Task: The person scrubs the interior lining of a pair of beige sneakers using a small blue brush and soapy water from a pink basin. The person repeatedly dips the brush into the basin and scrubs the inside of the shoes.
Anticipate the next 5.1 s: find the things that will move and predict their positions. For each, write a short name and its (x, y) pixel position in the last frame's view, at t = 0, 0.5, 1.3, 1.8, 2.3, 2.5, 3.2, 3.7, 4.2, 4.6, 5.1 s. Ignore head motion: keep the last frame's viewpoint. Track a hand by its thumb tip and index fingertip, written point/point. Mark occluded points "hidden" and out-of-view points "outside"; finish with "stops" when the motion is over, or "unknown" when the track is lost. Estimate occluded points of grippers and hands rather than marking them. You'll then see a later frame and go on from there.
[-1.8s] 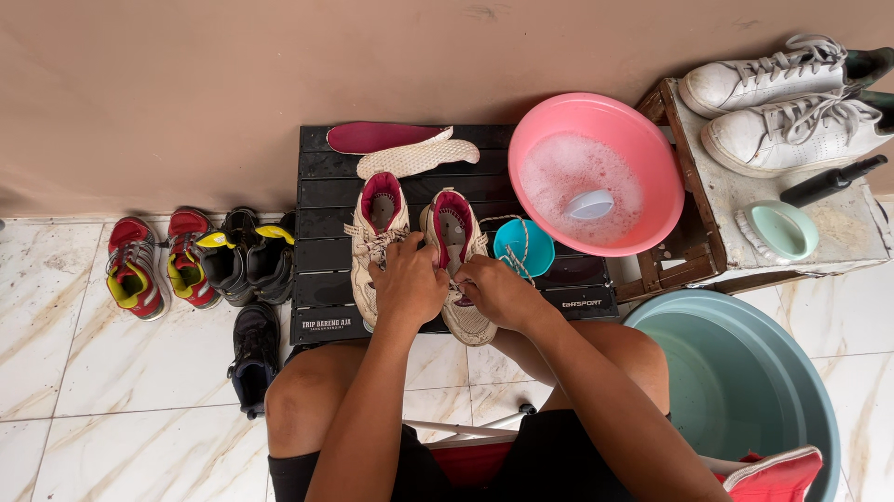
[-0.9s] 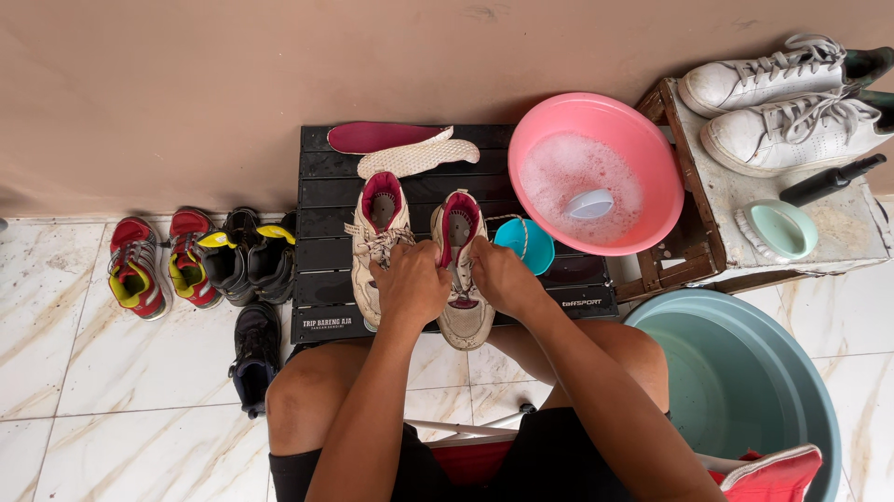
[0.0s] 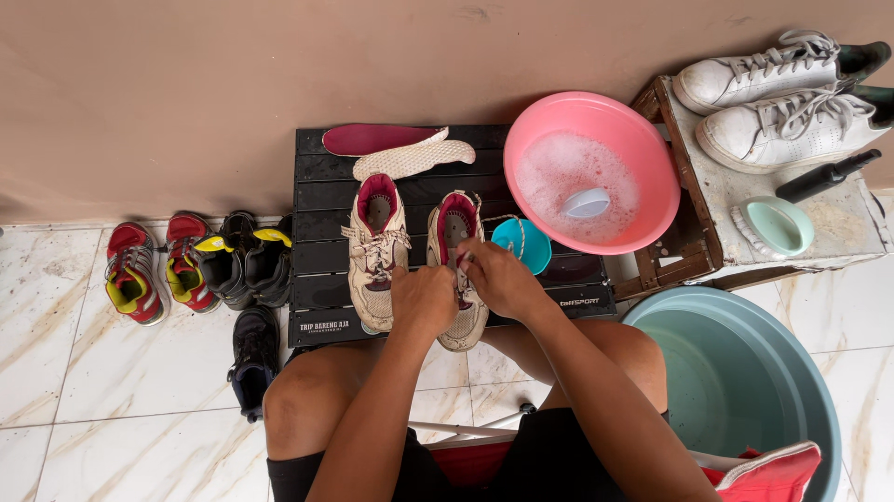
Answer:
beige shoelace: (472, 276) (464, 286) (461, 281) (458, 271) (422, 259) (422, 257) (469, 290) (452, 288) (470, 290) (449, 273) (463, 279)
left hand: (449, 293)/(449, 295) (451, 290)/(457, 293) (458, 277)/(461, 283) (446, 254)/(451, 251) (375, 230)/(374, 223) (368, 229)/(369, 223) (461, 291)/(461, 293) (436, 283)/(443, 283) (462, 293)/(464, 284) (439, 270)/(440, 269) (466, 269)/(465, 252)
right hand: (467, 263)/(455, 249) (479, 265)/(475, 256) (485, 265)/(480, 254) (484, 265)/(479, 256) (485, 262)/(479, 255) (487, 261)/(481, 254) (476, 270)/(466, 252) (480, 275)/(472, 231) (476, 274)/(468, 236) stops

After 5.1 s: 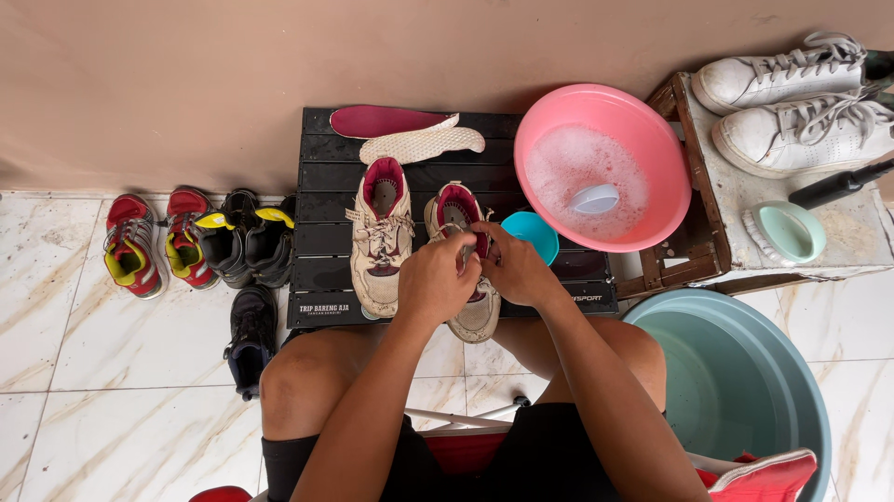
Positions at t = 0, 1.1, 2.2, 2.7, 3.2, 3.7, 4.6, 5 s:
beige shoelace: (469, 268) (432, 268) (459, 283) (460, 285) (458, 283) stops
left hand: (473, 258)/(473, 241) (394, 217)/(374, 192) (444, 267)/(438, 261) (448, 267)/(443, 256) (449, 269)/(442, 258) stops
right hand: (486, 262)/(473, 225) (484, 264)/(474, 228) (480, 269)/(476, 273) (468, 284)/(463, 284) (465, 275)/(469, 277) (474, 283)/(464, 274) (475, 280)/(474, 253) (468, 284)/(462, 279)

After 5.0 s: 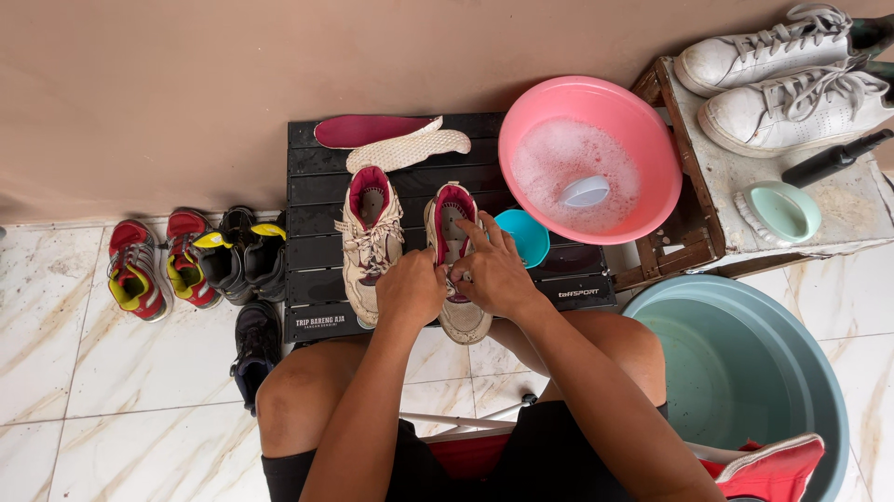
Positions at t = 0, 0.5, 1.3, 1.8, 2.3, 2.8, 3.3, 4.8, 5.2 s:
beige shoelace: (451, 280) (451, 280) (452, 281) (450, 284) (457, 272) (450, 283) (450, 283) (467, 280) (477, 278)
left hand: (441, 268)/(435, 268) (439, 270)/(434, 271) (443, 268)/(435, 271) (441, 269)/(433, 277) (441, 270)/(433, 275) (441, 272)/(432, 264) (441, 272)/(434, 266) (458, 289)/(462, 284) (470, 276)/(471, 263)
right hand: (460, 287)/(454, 282) (457, 280)/(448, 265) (462, 277)/(452, 261) (457, 287)/(449, 284) (469, 249)/(459, 234) (457, 281)/(454, 278) (460, 287)/(450, 265) (473, 255)/(484, 253) (488, 251)/(483, 253)

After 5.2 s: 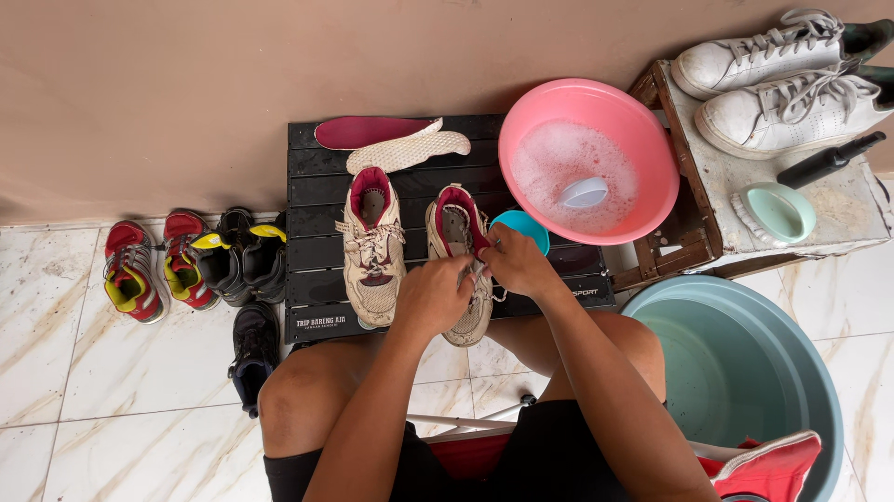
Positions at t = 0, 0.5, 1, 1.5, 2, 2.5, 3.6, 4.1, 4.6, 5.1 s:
beige shoelace: (478, 279) (473, 284) (468, 287) (460, 277) (459, 280) (408, 249) (430, 249) (422, 232) (419, 229) (426, 236)
left hand: (471, 277)/(472, 264) (458, 291)/(466, 277) (456, 286)/(464, 283) (451, 283)/(451, 287) (450, 277)/(450, 280) (327, 215)/(335, 210) (396, 236)/(403, 232) (453, 268)/(464, 257) (454, 282)/(456, 284) (441, 265)/(442, 263)
right hand: (489, 252)/(484, 254) (489, 253)/(484, 253) (483, 255)/(483, 255) (476, 267)/(480, 257) (480, 265)/(478, 251) (487, 268)/(484, 257) (483, 271)/(485, 256) stops

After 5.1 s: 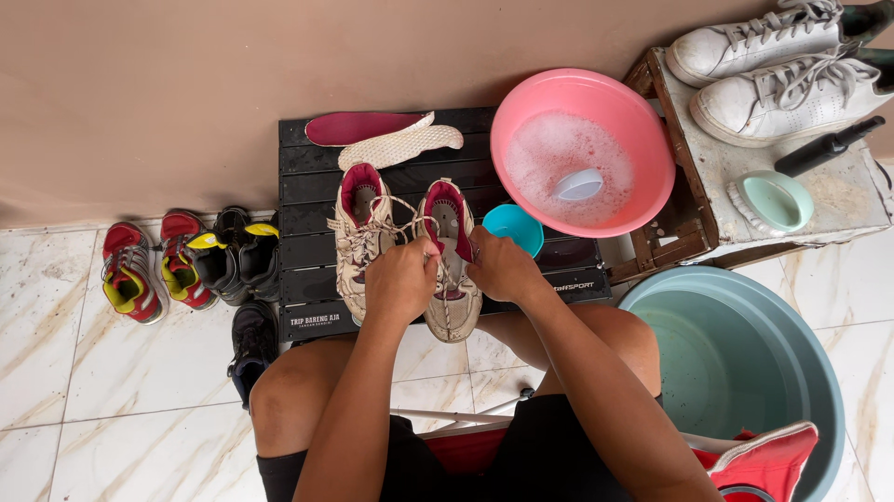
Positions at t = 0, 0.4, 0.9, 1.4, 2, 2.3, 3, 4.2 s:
beige shoelace: (418, 231) (415, 226) (413, 227) (418, 229) (432, 235) (436, 254) (433, 231) (435, 223)
left hand: (433, 261)/(434, 258) (447, 287)/(455, 283) (448, 286)/(454, 284) (450, 286)/(453, 284) (449, 266)/(457, 261) (440, 278)/(451, 273) (445, 299)/(439, 298) (454, 271)/(450, 227)
right hand: (472, 267)/(475, 253) (468, 267)/(479, 277) (469, 274)/(474, 285) (470, 270)/(472, 281) (464, 270)/(473, 282) (458, 274)/(459, 239) (462, 290)/(452, 297) (469, 242)/(450, 217)

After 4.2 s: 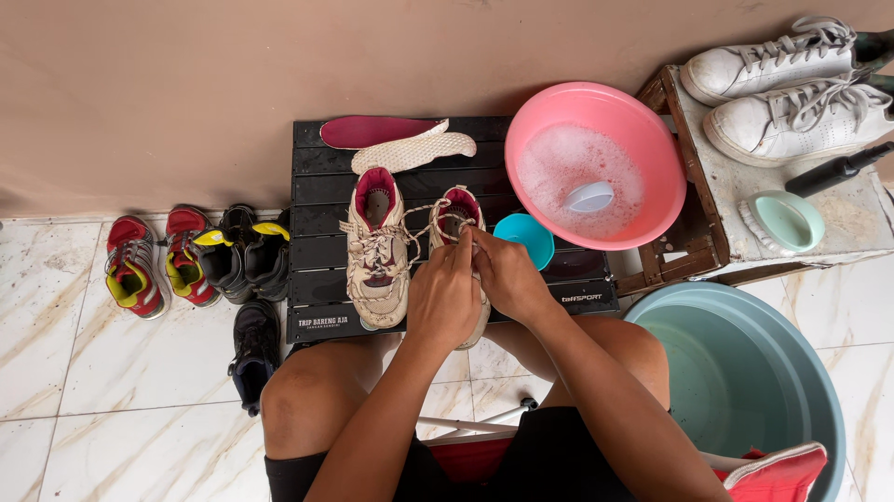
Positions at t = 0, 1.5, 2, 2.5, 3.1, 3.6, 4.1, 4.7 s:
beige shoelace: (447, 229) (430, 243) (512, 236) (471, 264) (449, 271) (463, 121) stops
left hand: (466, 278)/(463, 234) (378, 218)/(389, 234) (466, 257)/(469, 249) (483, 265)/(482, 259) (446, 240)/(437, 228) (392, 219)/(388, 201) (423, 239)/(427, 254) (435, 267)/(429, 258)
right hand: (480, 249)/(462, 223) (473, 256)/(476, 277) (541, 205)/(528, 223) (474, 247)/(461, 253) (464, 274)/(456, 293) (501, 216)/(518, 186) (470, 267)/(462, 260) (481, 260)/(474, 256)

